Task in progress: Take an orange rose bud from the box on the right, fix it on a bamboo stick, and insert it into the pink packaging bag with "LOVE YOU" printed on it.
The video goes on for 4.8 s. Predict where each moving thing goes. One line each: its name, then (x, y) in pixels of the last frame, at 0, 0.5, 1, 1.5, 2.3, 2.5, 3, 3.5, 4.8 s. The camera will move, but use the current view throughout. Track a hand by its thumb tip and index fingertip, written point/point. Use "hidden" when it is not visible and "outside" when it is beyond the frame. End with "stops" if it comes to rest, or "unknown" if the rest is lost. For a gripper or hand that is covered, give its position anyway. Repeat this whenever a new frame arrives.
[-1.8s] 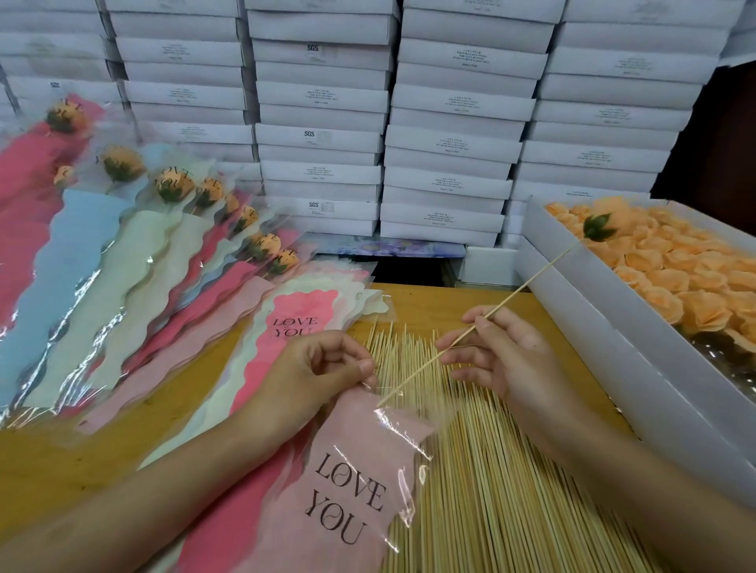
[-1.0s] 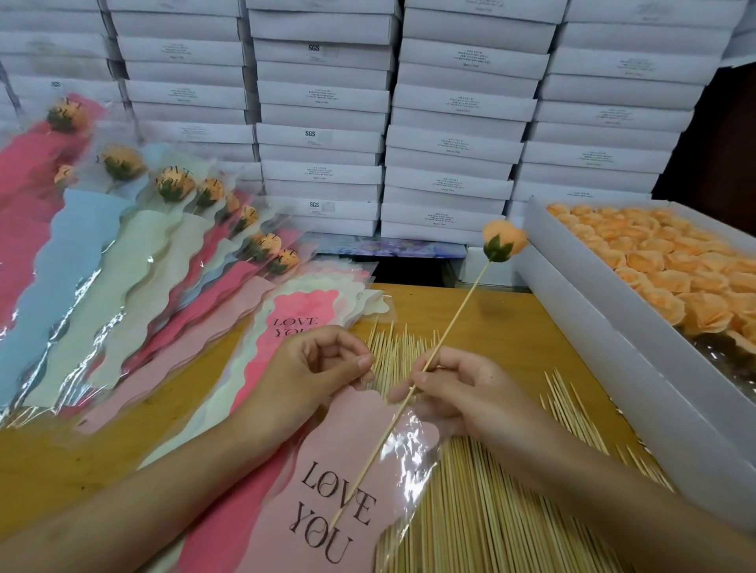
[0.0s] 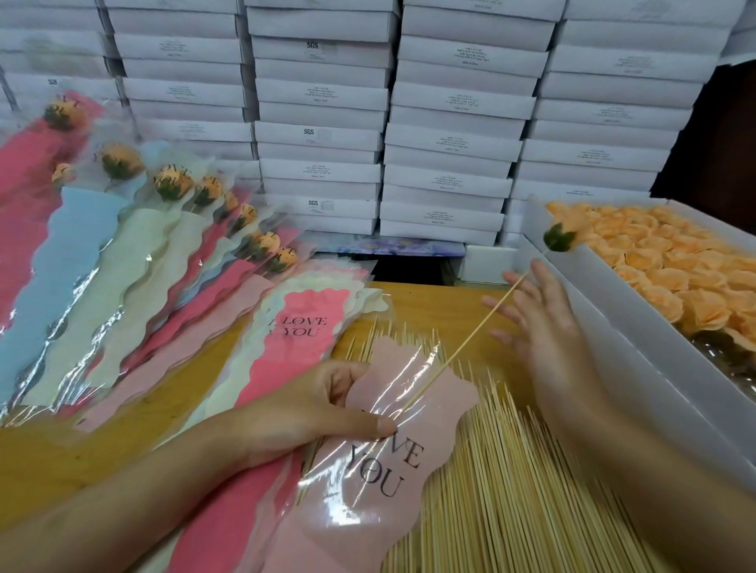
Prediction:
orange rose on a bamboo stick: (455, 353) (431, 366) (412, 378) (410, 389) (397, 401) (393, 406) (383, 415) (369, 433) (353, 455)
light pink LOVE YOU bag: (354, 484) (353, 488) (354, 483) (350, 485) (347, 482) (346, 483) (344, 483) (342, 486) (332, 496)
left hand: (395, 426)/(403, 410) (394, 429)/(407, 411) (391, 419)/(405, 403) (397, 414)/(391, 415) (392, 413)/(399, 415) (392, 413)/(399, 415) (391, 411)/(401, 399) (391, 412)/(392, 396) (381, 364)/(383, 387)
right hand: (518, 288)/(531, 253) (482, 308)/(468, 276) (459, 329)/(425, 323) (502, 312)/(510, 290) (474, 325)/(466, 317) (468, 327)/(461, 325) (452, 342)/(445, 330) (422, 370)/(436, 369) (437, 356)/(440, 380)

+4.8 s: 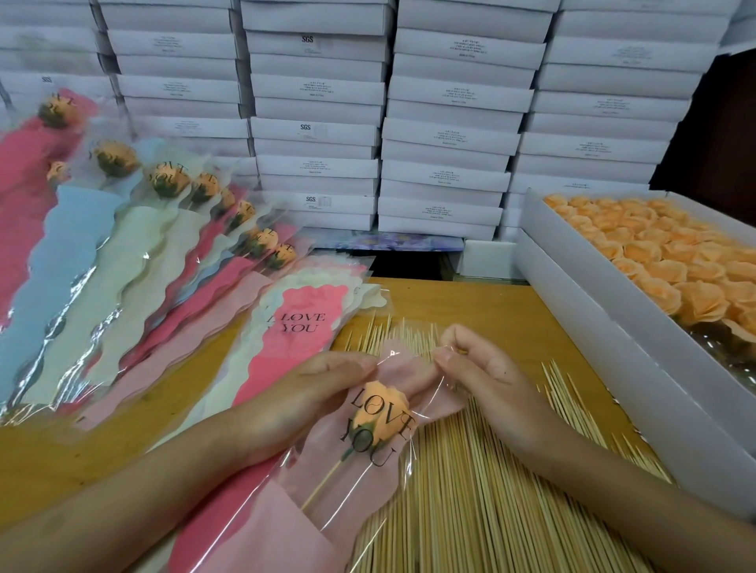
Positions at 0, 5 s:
left hand: (379, 359)/(381, 381) (383, 401)/(350, 420)
right hand: (435, 351)/(438, 374) (460, 301)/(461, 330)

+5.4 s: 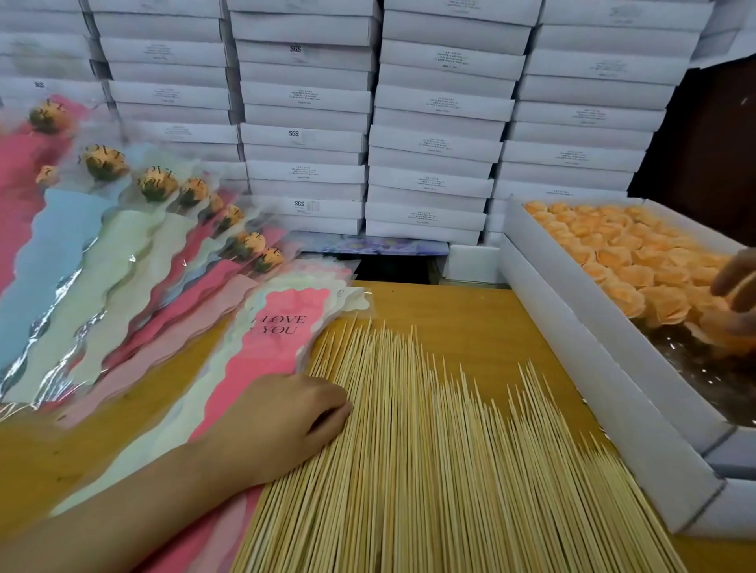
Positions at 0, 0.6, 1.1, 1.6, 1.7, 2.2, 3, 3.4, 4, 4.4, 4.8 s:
orange rose bud: (721, 328) hidden hidden hidden hidden (507, 236) (381, 385) (359, 352) (337, 340) stops

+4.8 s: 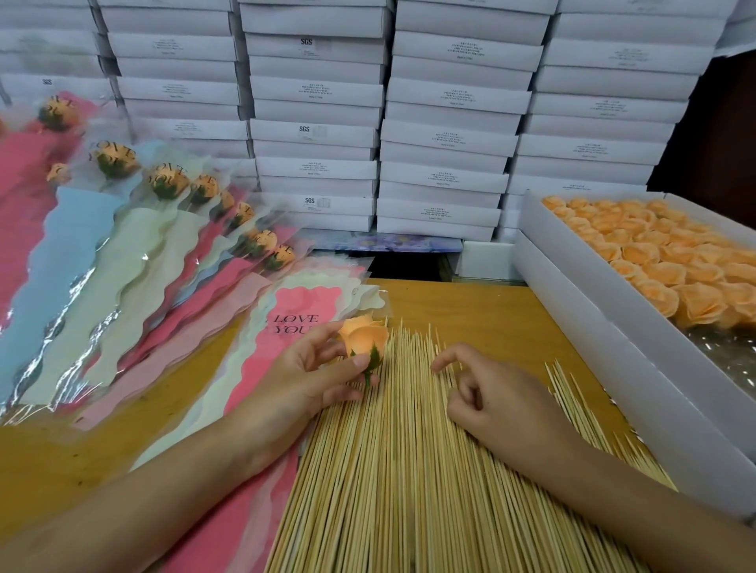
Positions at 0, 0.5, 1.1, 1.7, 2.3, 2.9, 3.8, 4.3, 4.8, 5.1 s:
orange rose bud: (363, 340) (364, 341) (361, 339) (358, 341) (361, 342) (366, 350) (270, 261) (409, 178) (437, 202) (432, 204)
bamboo stick: hidden (476, 405) (491, 450) (503, 466) (503, 467) (507, 471) (438, 401) (469, 338) (483, 349) (482, 351)
hot pink LOVE YOU bag: (246, 390) (246, 390) (246, 390) (246, 390) (246, 390) (246, 390) (246, 390) (246, 390) (234, 424) (229, 424)
left hand: (366, 365)/(369, 325) (364, 361)/(371, 329) (369, 349)/(365, 330) (364, 364)/(363, 328) (368, 371)/(364, 333) (373, 379)/(367, 338) (265, 276)/(263, 261) (291, 336)/(273, 302) (292, 351)/(280, 300) (298, 354)/(274, 306)
right hand: (444, 389)/(427, 370) (459, 340)/(465, 292) (428, 375)/(397, 339) (415, 393)/(380, 374) (415, 392)/(383, 380) (414, 398)/(390, 377) (420, 389)/(400, 398) (463, 335)/(441, 332) (473, 330)/(453, 323) (471, 332)/(451, 326)

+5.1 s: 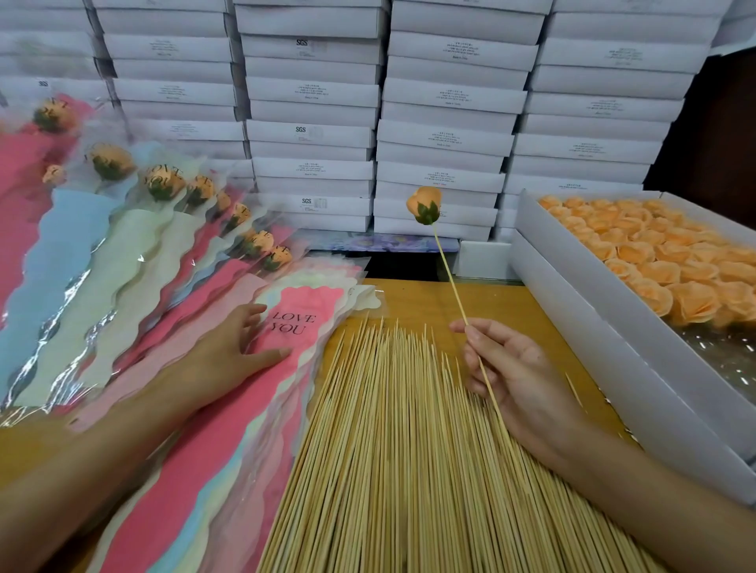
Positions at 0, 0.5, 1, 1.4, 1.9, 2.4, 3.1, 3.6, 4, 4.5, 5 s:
orange rose bud: (425, 204) (422, 206) (434, 201) (442, 204) (441, 206) (479, 210) (721, 174) (641, 214) (535, 220) (509, 238) (554, 233)
bamboo stick: (476, 351) (475, 351) (481, 350) (485, 351) (483, 351) (486, 356) (533, 297) (495, 315) (444, 353) (425, 374) (441, 366)
hot pink LOVE YOU bag: (221, 425) (217, 427) (261, 407) (358, 462) (362, 474) (346, 491) (338, 511) (343, 513) (343, 513) (347, 511) (365, 486)
left hand: (293, 354)/(270, 307) (290, 353)/(290, 311) (304, 309)/(319, 271) (377, 394)/(386, 333) (375, 386)/(395, 340) (366, 370)/(381, 347) (363, 369)/(365, 359) (368, 368)/(365, 371) (366, 364)/(366, 367) (363, 356)/(365, 360) (392, 419)/(388, 421)
right hand: (465, 331)/(446, 326) (465, 332)/(442, 327) (469, 327)/(448, 322) (472, 326)/(453, 322) (468, 325)/(451, 322) (477, 319)/(467, 293) (526, 297)/(521, 275) (505, 303)/(486, 300) (452, 329)/(438, 333) (427, 350)/(419, 357) (463, 323)/(461, 296)

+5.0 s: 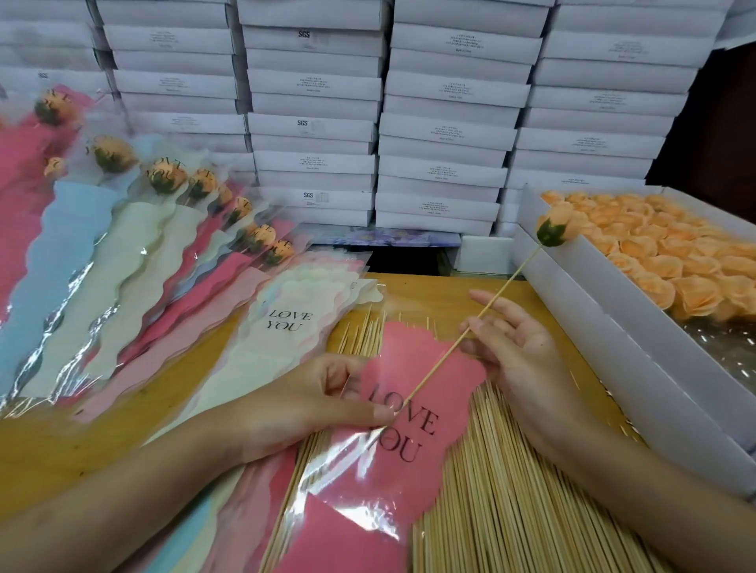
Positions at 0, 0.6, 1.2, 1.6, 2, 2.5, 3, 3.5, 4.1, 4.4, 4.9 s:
orange rose bud: (559, 226) (521, 223) (525, 246) (520, 260) (478, 266) (468, 274) (484, 304) (456, 324) (427, 345) (421, 359) (425, 365)
bamboo stick: (444, 358) (437, 368) (419, 391) (412, 401) (395, 408) (387, 402) (392, 419) (373, 430) (358, 437) (354, 446) (362, 441)
hot pink LOVE YOU bag: (372, 473) (368, 479) (359, 486) (356, 488) (355, 486) (357, 478) (349, 487) (342, 482) (338, 481) (338, 481) (344, 474)
left hand: (396, 410)/(392, 412) (398, 418)/(407, 407) (399, 443)/(427, 392) (398, 444)/(424, 398) (395, 439)/(417, 402) (393, 423)/(405, 398) (390, 431)/(398, 430) (390, 421)/(407, 413) (391, 412)/(413, 366) (388, 413)/(406, 374) (372, 363)/(389, 371)
right hand: (467, 316)/(465, 289) (453, 329)/(440, 321) (485, 307)/(513, 258) (487, 310)/(485, 272) (464, 330)/(442, 299) (478, 321)/(482, 331) (495, 309)/(487, 288) (472, 324)/(461, 311) (446, 349)/(438, 325) (441, 358)/(448, 350) (455, 336)/(465, 344)

